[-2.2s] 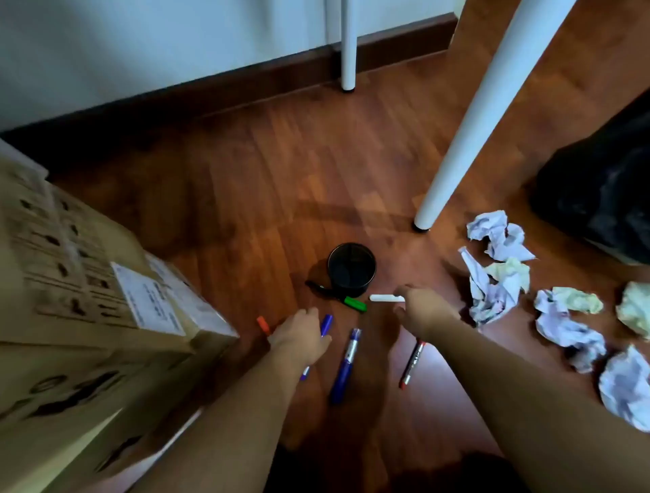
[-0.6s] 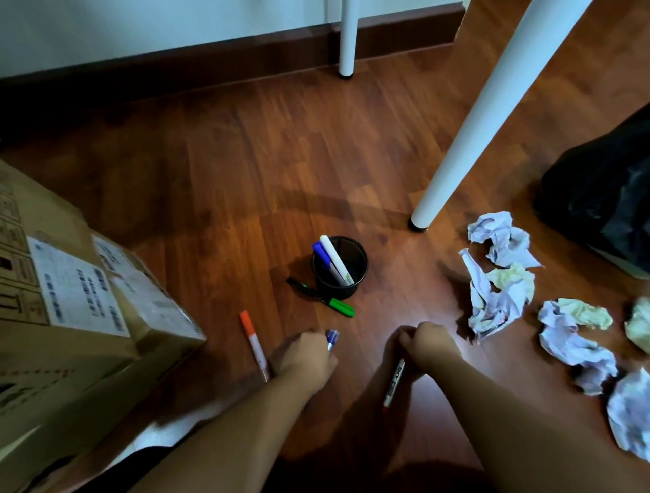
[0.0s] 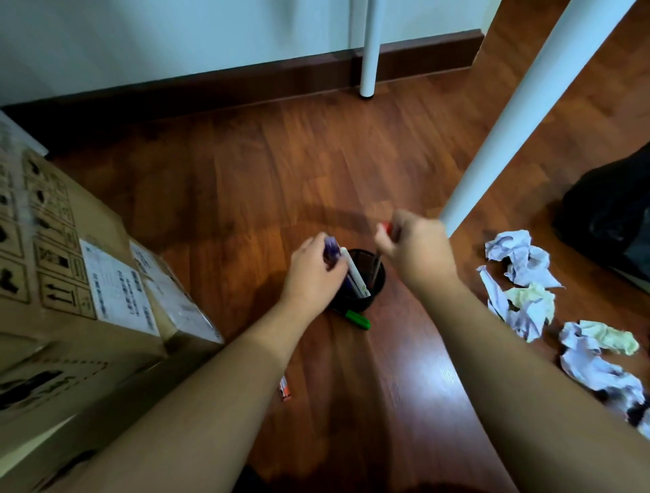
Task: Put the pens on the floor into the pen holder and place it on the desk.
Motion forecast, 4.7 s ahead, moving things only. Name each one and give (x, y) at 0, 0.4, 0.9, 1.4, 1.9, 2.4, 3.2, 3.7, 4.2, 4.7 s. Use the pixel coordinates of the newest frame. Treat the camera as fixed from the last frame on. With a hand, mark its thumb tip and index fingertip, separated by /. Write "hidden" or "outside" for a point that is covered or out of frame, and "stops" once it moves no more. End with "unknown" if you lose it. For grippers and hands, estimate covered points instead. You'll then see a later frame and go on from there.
black mesh pen holder: (360, 283) (360, 283) (360, 283) (360, 283) (360, 283) (359, 284) (358, 289) (492, 206) hidden hidden
white pen: (354, 272) (354, 272) (354, 272) (354, 272) (354, 272) (358, 261) (363, 245) hidden hidden hidden
blue-capped pen: (350, 269) (350, 269) (350, 269) (350, 269) (350, 269) (352, 267) (356, 265) (555, 71) hidden hidden
dark blue marker with clear cap: (333, 254) (342, 269) (342, 269) (342, 269) (342, 269) (343, 266) (344, 262) (443, 145) hidden hidden
red-capped marker: (379, 256) (369, 259) (369, 259) (369, 259) (369, 259) (369, 259) (376, 262) outside hidden hidden
green-capped black marker: (350, 316) (350, 316) (357, 321) (445, 207) (370, 268) (361, 259) (365, 266) (544, 129) hidden hidden
orange-capped white marker: (284, 387) (284, 387) (291, 345) (300, 253) (346, 239) (352, 259) (341, 272) (526, 23) hidden hidden
left hand: (341, 254)/(336, 250) (297, 259)/(288, 259) (309, 356)/(288, 323) (310, 261)/(306, 266) (331, 245)/(341, 239) (363, 270)/(350, 261) (359, 283)/(334, 263) (423, 245)/(415, 161) unknown
right hand: (378, 225)/(393, 238) (381, 311)/(385, 322) (380, 336)/(373, 327) (483, 187)/(467, 196) (365, 280)/(375, 258) (355, 301)/(366, 283) (371, 303)/(369, 295) (510, 282)/(532, 252) unknown

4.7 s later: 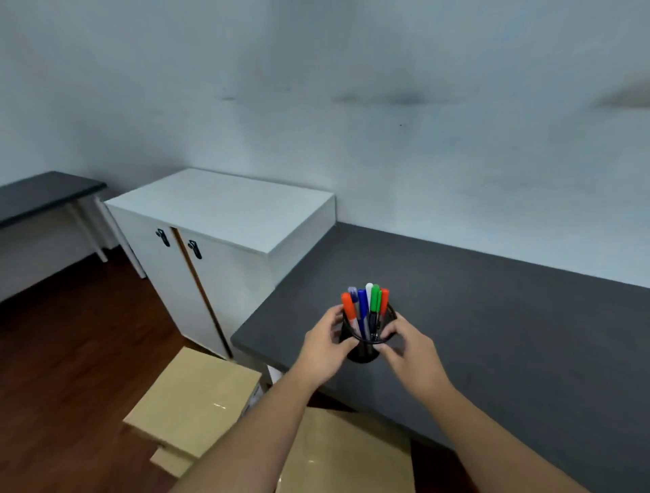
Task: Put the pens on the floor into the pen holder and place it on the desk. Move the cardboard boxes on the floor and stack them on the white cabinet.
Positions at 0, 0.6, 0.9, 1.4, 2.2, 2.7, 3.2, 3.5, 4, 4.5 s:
black mesh pen holder: (367, 334) (346, 276) (344, 231) (342, 219) stops
white pen: (369, 294) (346, 254) (346, 224) hidden hidden hidden hidden hidden hidden hidden
blue-capped pen: (364, 310) (342, 260) (338, 219) (340, 206) (339, 211) (339, 211) (339, 211) (339, 211) (339, 211) hidden
dark blue marker with clear cap: (354, 303) (337, 262) (333, 216) (336, 204) hidden hidden hidden hidden hidden hidden
red-capped marker: (384, 306) (352, 255) (349, 214) (348, 203) (350, 209) (350, 209) (350, 209) (350, 209) (350, 209) hidden
green-capped black marker: (375, 309) (348, 262) (342, 219) (344, 206) stops
orange-capped white marker: (351, 315) (335, 268) (336, 227) (334, 209) stops
PICO cardboard box: (347, 452) (347, 452) (347, 452) (347, 452) (347, 452) (347, 452) (345, 479) (352, 484) outside (7, 422)
left hand: (357, 341)/(352, 306) (334, 295)/(325, 276) (337, 288)/(327, 274) (336, 292)/(326, 286) (372, 314)/(367, 298) (485, 421)/(477, 422) (305, 491)/(281, 470) (296, 491)/outside outside outside
right hand: (376, 348)/(385, 343) (354, 288)/(354, 280) (347, 237)/(348, 232) (343, 225)/(348, 208) (417, 338)/(422, 329) (534, 487)/outside outside outside (316, 488)/outside (4, 376)/(20, 397)

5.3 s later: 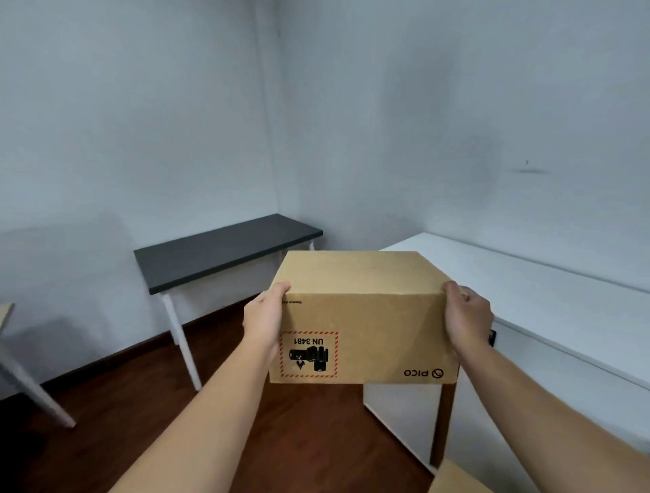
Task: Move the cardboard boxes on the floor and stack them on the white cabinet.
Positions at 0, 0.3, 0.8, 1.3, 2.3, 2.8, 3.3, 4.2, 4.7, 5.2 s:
PICO cardboard box: (364, 313) (385, 264) (417, 247) (436, 233) (434, 231) (434, 231) (434, 231) (434, 231) (438, 228) (433, 228)
PICO cardboard box: (459, 480) (459, 480) (459, 480) (459, 480) (459, 480) outside outside (559, 327) (580, 321) (568, 291)
left hand: (285, 279)/(291, 293) (326, 234)/(329, 243) (379, 225)/(374, 227) (403, 210)/(396, 213) (430, 370)/(428, 367) outside (441, 406)/(422, 403) (488, 247)/(478, 244) (445, 221)/(442, 205) (448, 237)/(443, 220)
right hand: (451, 284)/(440, 298) (454, 241)/(448, 246) (453, 238)/(464, 240) (463, 223)/(470, 226) (485, 393)/(485, 402) outside (542, 485)/outside (588, 279)/(618, 284) (458, 233)/(491, 227) (504, 252)/(505, 245)

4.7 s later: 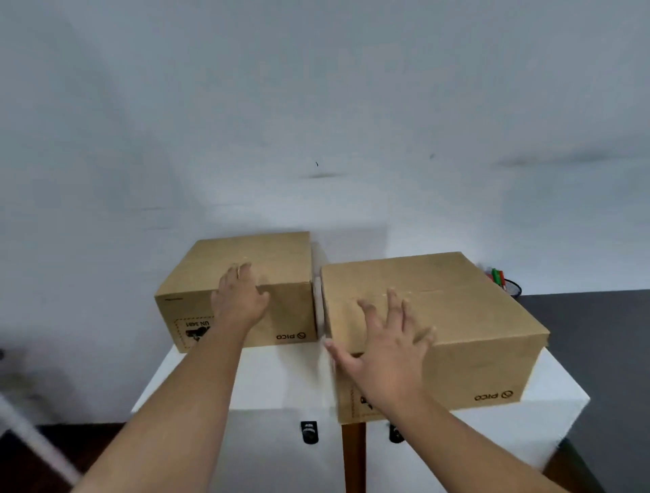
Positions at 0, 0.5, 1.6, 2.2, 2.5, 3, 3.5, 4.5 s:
PICO cardboard box: (244, 287) (238, 292) (253, 321) (216, 295) (214, 291) (214, 298) stops
PICO cardboard box: (432, 330) (405, 302) (403, 299) (333, 287) (332, 286) (319, 292) stops
left hand: (265, 289)/(245, 261) (282, 314)/(258, 286) (279, 377)/(269, 299) (268, 317)/(248, 262) (272, 313)/(267, 272) outside outside outside/(363, 484)
right hand: (328, 335)/(360, 293) (408, 338)/(389, 314) (412, 328)/(414, 275) (352, 304)/(341, 267) (359, 303)/(349, 273) outside outside outside

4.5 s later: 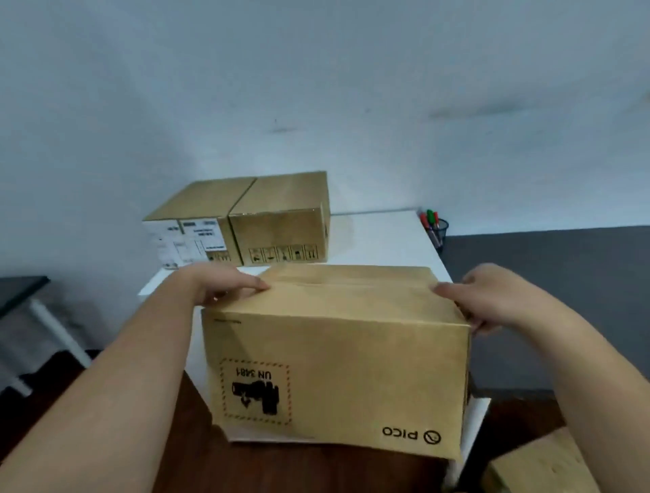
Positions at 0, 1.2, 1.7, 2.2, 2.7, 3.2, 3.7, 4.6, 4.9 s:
PICO cardboard box: (340, 351) (364, 211) (360, 204) (367, 215) stops
PICO cardboard box: hidden hidden hidden (429, 490) outside outside (355, 444) (246, 173) (240, 161)
left hand: (273, 283)/(255, 288) (368, 224)/(369, 195) (368, 216)/(368, 194) (383, 422)/(378, 406) outside outside (303, 401)/(276, 408) (189, 144)/(181, 156) (201, 143)/(186, 156)
right hand: (427, 283)/(457, 313) (383, 214)/(398, 192) (385, 210)/(388, 193) (443, 441)/(435, 439) outside outside (417, 413)/(433, 430) (321, 109)/(327, 101) (300, 136)/(321, 128)

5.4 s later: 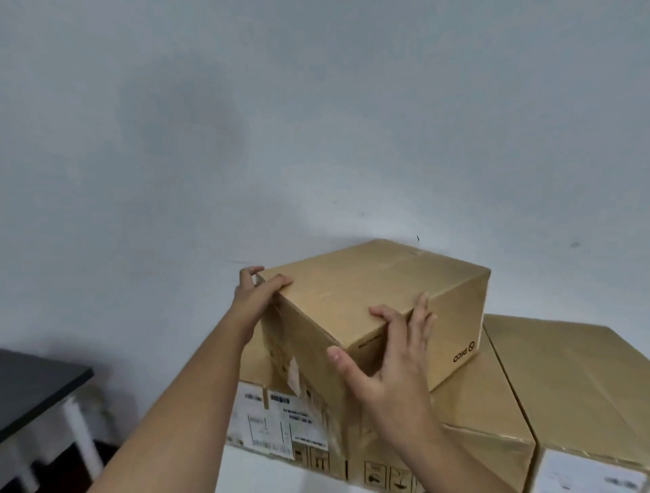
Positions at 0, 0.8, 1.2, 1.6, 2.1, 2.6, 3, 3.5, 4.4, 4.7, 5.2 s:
PICO cardboard box: (371, 325) (275, 314) (282, 312) (289, 318) hidden hidden hidden hidden hidden (307, 324) (307, 324)
left hand: (291, 274)/(269, 272) (220, 270)/(203, 280) (230, 273)/(214, 281) (308, 284)/(289, 267) unknown
right hand: (329, 361)/(362, 309) (302, 321)/(311, 287) (327, 317)/(336, 285) (424, 366)/(442, 318) unknown

